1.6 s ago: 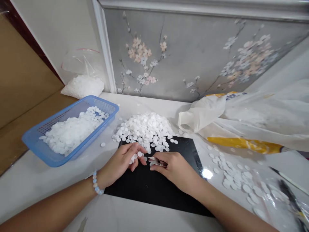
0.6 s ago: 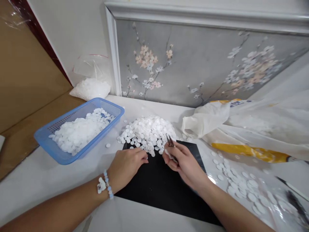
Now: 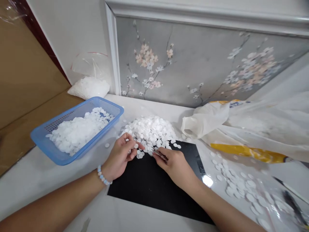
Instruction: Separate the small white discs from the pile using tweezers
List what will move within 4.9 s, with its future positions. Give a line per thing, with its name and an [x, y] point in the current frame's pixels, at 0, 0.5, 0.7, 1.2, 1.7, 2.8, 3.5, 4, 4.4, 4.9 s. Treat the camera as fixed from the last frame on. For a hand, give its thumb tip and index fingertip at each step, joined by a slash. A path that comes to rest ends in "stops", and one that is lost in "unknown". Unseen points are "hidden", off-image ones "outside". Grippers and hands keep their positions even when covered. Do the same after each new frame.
small metal tweezer-style snips: [160, 155] [171, 149] [169, 149] [173, 153] [164, 160] [163, 164] [168, 184] [164, 191] [170, 160] [156, 159]
handful of small white discs: [133, 148] hidden hidden hidden hidden hidden [139, 170] [139, 170] [138, 165] [136, 160]
small white disc: hidden [150, 159] [150, 159] [149, 161] [148, 163] [144, 153] hidden hidden hidden hidden
small white disc: hidden hidden hidden [160, 166] [158, 166] [155, 166] [155, 164] [153, 170] [152, 165] [150, 159]
left hand: [137, 142]/[132, 145] [143, 147]/[148, 148] [145, 149]/[148, 151] [148, 163]/[154, 159] [147, 163]/[147, 164] [144, 146]/[146, 152] [152, 152]/[161, 164] [151, 154]/[157, 169] [156, 158]/[156, 161] [154, 157]/[152, 160]
right hand: [155, 155]/[160, 164] [162, 149]/[166, 162] [161, 149]/[161, 157] [166, 150]/[162, 156] [161, 168]/[163, 169] [159, 165]/[155, 166] [166, 168]/[158, 171] [163, 173]/[157, 178] [162, 160]/[161, 156] [161, 162]/[158, 161]

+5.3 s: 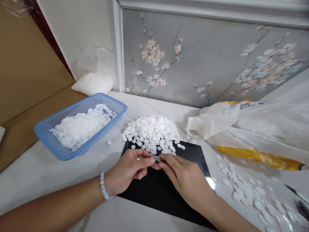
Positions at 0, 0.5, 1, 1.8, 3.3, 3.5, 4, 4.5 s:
small metal tweezer-style snips: [158, 159] [158, 160] [159, 160] [159, 161] [160, 162] [149, 154] [171, 163] [167, 169]
left hand: [157, 157]/[154, 160] [158, 159]/[155, 162] [158, 160]/[156, 163] [157, 161]/[156, 162] [132, 130]/[134, 139] [133, 145]/[135, 146] [142, 155]/[148, 157] [150, 162]/[148, 166]
right hand: [163, 162]/[160, 162] [162, 163]/[160, 163] [162, 163]/[160, 163] [162, 164]/[160, 164] [155, 162]/[149, 160] [146, 157]/[144, 154] [164, 162]/[162, 166] [165, 169]/[164, 173]

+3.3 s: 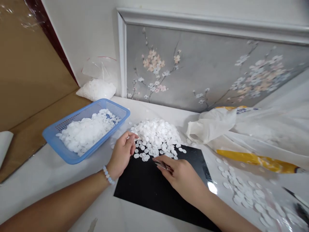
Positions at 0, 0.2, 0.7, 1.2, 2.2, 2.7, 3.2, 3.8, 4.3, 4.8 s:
small metal tweezer-style snips: [163, 165] [153, 157] [175, 166] [170, 171] [173, 166] [173, 170] [181, 169] [164, 166] stops
small white disc: hidden hidden [154, 170] [154, 170] [154, 170] [154, 170] [161, 166] [159, 165] hidden hidden
small white disc: hidden hidden [161, 172] [161, 172] [161, 172] [167, 173] hidden hidden hidden hidden
left hand: [136, 134]/[138, 143] [137, 148]/[139, 149] [146, 158]/[152, 160] [154, 165]/[152, 168] [152, 152]/[146, 159] [158, 154]/[159, 162] [166, 165]/[163, 171] [164, 165]/[162, 170] [167, 167]/[160, 173] [168, 169]/[162, 174]
right hand: [159, 165]/[153, 163] [150, 160]/[148, 157] [168, 165]/[165, 169] [168, 171]/[168, 175] [171, 165]/[168, 171] [166, 170]/[166, 174] [167, 165]/[170, 175] [168, 171]/[161, 162] [168, 172]/[161, 164] [169, 171]/[162, 166]

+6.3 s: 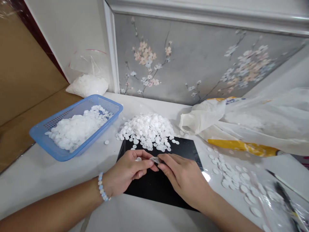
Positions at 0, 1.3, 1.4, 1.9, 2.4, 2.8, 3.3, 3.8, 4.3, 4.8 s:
small metal tweezer-style snips: [156, 160] [161, 155] [159, 157] [156, 164] [156, 164] [156, 164] [157, 164] [164, 165] [165, 155] [164, 160]
handful of small white discs: [139, 159] [138, 159] [137, 159] [139, 163] [140, 164] [140, 163] [140, 163] [137, 157] [133, 153] [130, 149]
left hand: [155, 161]/[154, 161] [155, 159]/[154, 163] [155, 160]/[153, 161] [155, 166]/[156, 170] [154, 167]/[153, 173] [155, 165]/[156, 171] [156, 164]/[154, 171] [152, 154]/[152, 159] [145, 148]/[144, 155] [147, 163]/[146, 165]
right hand: [161, 162]/[158, 164] [164, 159]/[161, 159] [163, 160]/[161, 161] [159, 166]/[158, 165] [159, 167]/[157, 166] [160, 166]/[159, 167] [160, 166]/[159, 168] [159, 166]/[161, 168] [164, 157]/[156, 147] [158, 158]/[156, 161]

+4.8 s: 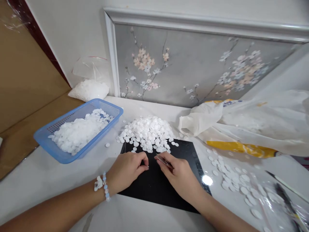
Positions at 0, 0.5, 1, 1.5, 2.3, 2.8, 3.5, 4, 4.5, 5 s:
small metal tweezer-style snips: [164, 162] [157, 158] [159, 155] [165, 151] [152, 155] [163, 157] [164, 153] [128, 143] [186, 157] [196, 164]
handful of small white discs: [130, 151] [127, 147] [126, 151] hidden hidden hidden [135, 158] [134, 160] hidden hidden
left hand: [147, 165]/[147, 167] [131, 135]/[132, 136] [132, 143]/[131, 151] [131, 141]/[133, 145] [140, 153]/[142, 157] [142, 154]/[141, 158] [140, 152]/[139, 152] [139, 148]/[138, 153] [88, 114]/[88, 113] [121, 129]/[125, 129]
right hand: [158, 160]/[156, 163] [152, 159]/[149, 160] [154, 157]/[156, 164] [159, 151]/[161, 157] [152, 159]/[151, 161] [155, 157]/[155, 164] [154, 156]/[157, 159] [129, 151]/[135, 160] [179, 154]/[184, 164] [187, 163]/[181, 165]

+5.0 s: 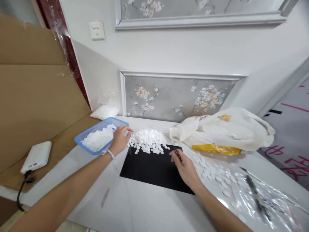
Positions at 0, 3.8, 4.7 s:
left hand: [130, 133]/[133, 133] [153, 178]/[154, 164] [189, 191]/[173, 160]
right hand: [170, 152]/[169, 156] [160, 163]/[152, 162] [162, 139]/[160, 140]

